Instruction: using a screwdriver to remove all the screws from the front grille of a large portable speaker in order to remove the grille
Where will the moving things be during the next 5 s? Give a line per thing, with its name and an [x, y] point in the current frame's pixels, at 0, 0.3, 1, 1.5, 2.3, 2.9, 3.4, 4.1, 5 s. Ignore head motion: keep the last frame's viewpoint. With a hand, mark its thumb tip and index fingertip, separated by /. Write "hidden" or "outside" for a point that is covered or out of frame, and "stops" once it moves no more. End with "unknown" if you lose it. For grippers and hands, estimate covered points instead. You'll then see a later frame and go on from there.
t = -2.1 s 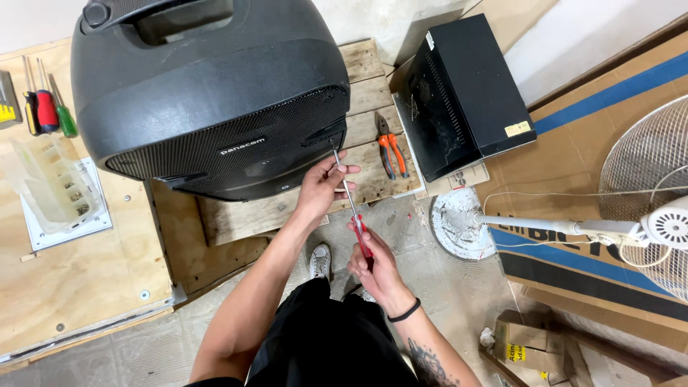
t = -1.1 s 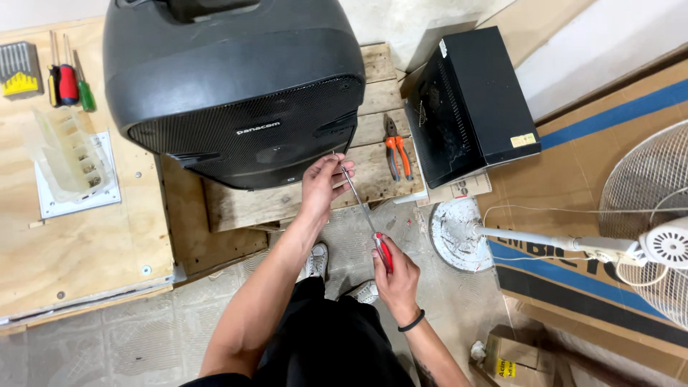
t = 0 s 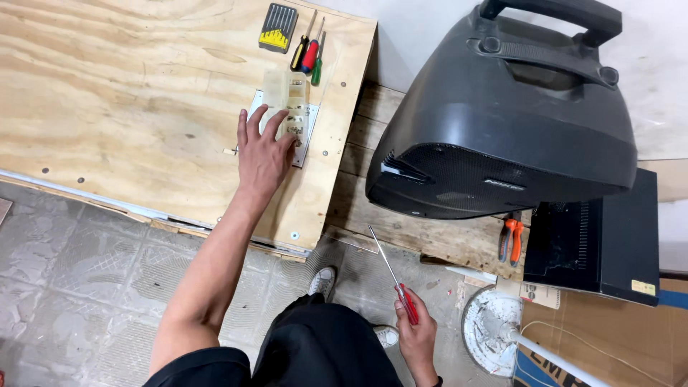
red-handled long screwdriver: [394, 277] [384, 271] [377, 319] [380, 348] [439, 293] [445, 263] [448, 259] [448, 258] [441, 261]
left hand: [291, 142]/[292, 143] [295, 145]/[295, 143] [386, 274]/[389, 254] [394, 317]/[396, 297] [450, 272]/[452, 254] [454, 246]/[454, 231] [459, 242]/[459, 228] [456, 242]/[458, 229] [449, 242]/[451, 232]
right hand: [399, 304]/[403, 289] [388, 296]/[392, 281] [380, 341]/[366, 321] [369, 374]/[365, 352] [435, 313]/[429, 299] [440, 284]/[436, 274] [443, 281]/[438, 269] [443, 280]/[438, 268] [450, 279]/[435, 267]

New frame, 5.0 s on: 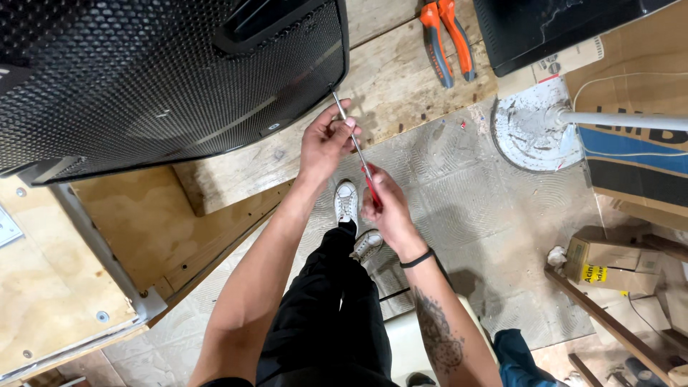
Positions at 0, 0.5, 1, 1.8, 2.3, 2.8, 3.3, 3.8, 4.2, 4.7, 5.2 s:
right hand: [378, 175]/[363, 163] [360, 184]/[371, 166] [363, 179]/[374, 168] [380, 176]/[352, 176] [373, 183]/[372, 164] [368, 180]/[377, 166] [363, 183]/[373, 168] [378, 178]/[372, 167] [382, 178]/[367, 168] [370, 183]/[379, 165] [372, 180]/[377, 166]

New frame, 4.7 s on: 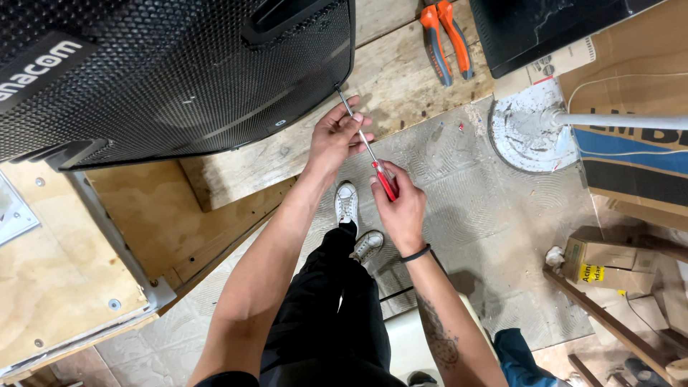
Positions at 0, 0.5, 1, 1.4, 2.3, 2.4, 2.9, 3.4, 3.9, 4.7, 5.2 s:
red-handled long screwdriver: [369, 148] [367, 150] [365, 151] [361, 153] [367, 148] [363, 151] [366, 149] [371, 144] [361, 152] [357, 160] [362, 179]
left hand: [360, 115]/[358, 98] [359, 113]/[357, 98] [356, 111]/[356, 99] [351, 113]/[353, 99] [355, 110]/[355, 96] [352, 111]/[353, 97] [355, 110]/[354, 96] [357, 110]/[357, 95] [347, 115]/[350, 98] [337, 95]/[340, 94] [333, 118]/[341, 119]
right hand: [375, 180]/[383, 162] [378, 176]/[382, 163] [370, 179]/[379, 164] [379, 178]/[354, 177] [373, 179]/[382, 162] [388, 174]/[363, 170] [379, 180]/[383, 166] [385, 175]/[392, 165] [368, 186]/[373, 175] [357, 190]/[368, 180] [366, 205]/[376, 194]

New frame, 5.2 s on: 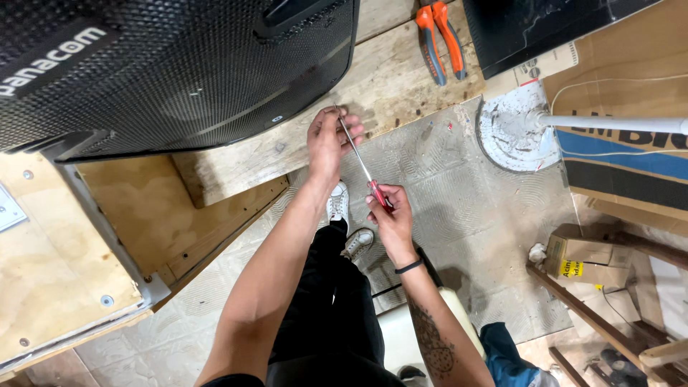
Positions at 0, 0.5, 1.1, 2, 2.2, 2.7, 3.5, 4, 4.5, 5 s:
red-handled long screwdriver: [364, 171] [366, 223] [311, 255] [295, 237] [321, 246] [354, 279] [325, 256] [293, 240] [294, 232] [270, 241]
left hand: [337, 109]/[345, 110] [294, 204]/[293, 193] outside [183, 272]/[191, 260] [228, 203]/[234, 195] [238, 139]/[223, 143] [212, 199]/[212, 185] [9, 271]/[3, 255] outside [210, 231]/[209, 199]
right hand: [367, 196]/[377, 186] [375, 248]/[380, 234] [329, 276]/[330, 268] [308, 259]/[302, 244] [329, 269]/[326, 253] [359, 302]/[359, 285] [335, 280]/[333, 264] [305, 263]/[302, 246] [308, 255]/[304, 240] [303, 252]/[297, 244]

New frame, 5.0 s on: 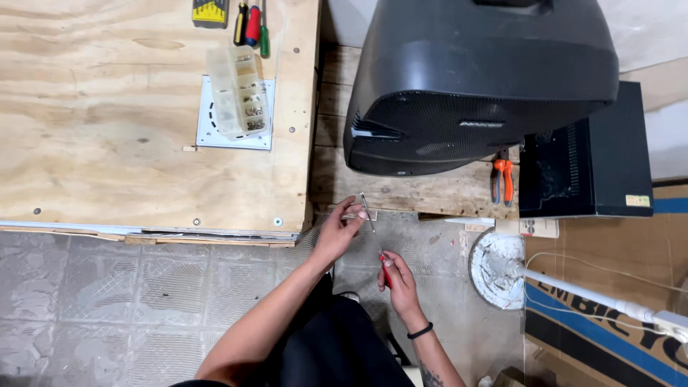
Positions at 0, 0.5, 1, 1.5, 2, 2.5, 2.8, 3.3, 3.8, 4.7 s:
red-handled long screwdriver: [377, 241] [362, 233] [360, 219] [360, 215] [359, 215] [358, 215] [361, 214] [365, 214] [361, 213] [356, 216]
left hand: [365, 213]/[358, 197] [364, 198]/[367, 186] [360, 185]/[364, 174] [363, 182]/[367, 173] [359, 185]/[364, 178] [360, 186]/[365, 178] [363, 187]/[365, 176] [364, 188]/[366, 176] [367, 188]/[364, 176] [360, 188]/[362, 177]
right hand: [387, 261]/[380, 255] [361, 256]/[358, 244] [360, 240]/[359, 229] [358, 238]/[357, 226] [360, 232]/[351, 226] [361, 239]/[345, 235] [355, 237]/[363, 230] [362, 236]/[372, 230] [356, 238]/[366, 234] [360, 241]/[345, 237]

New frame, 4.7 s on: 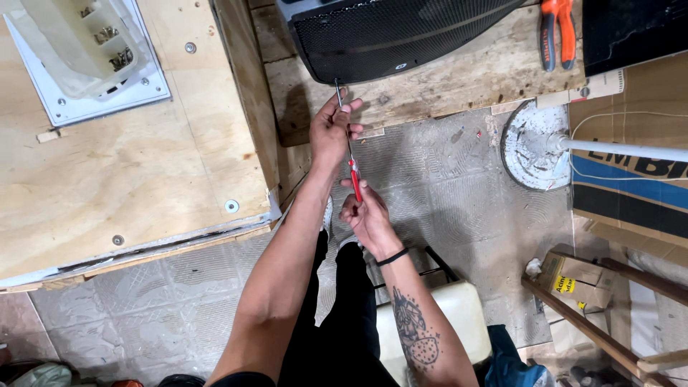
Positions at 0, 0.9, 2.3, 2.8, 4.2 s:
right hand: [364, 181]/[344, 180] [354, 181]/[364, 168] [354, 188]/[341, 181] [359, 178]/[347, 172] [367, 174]/[342, 169]

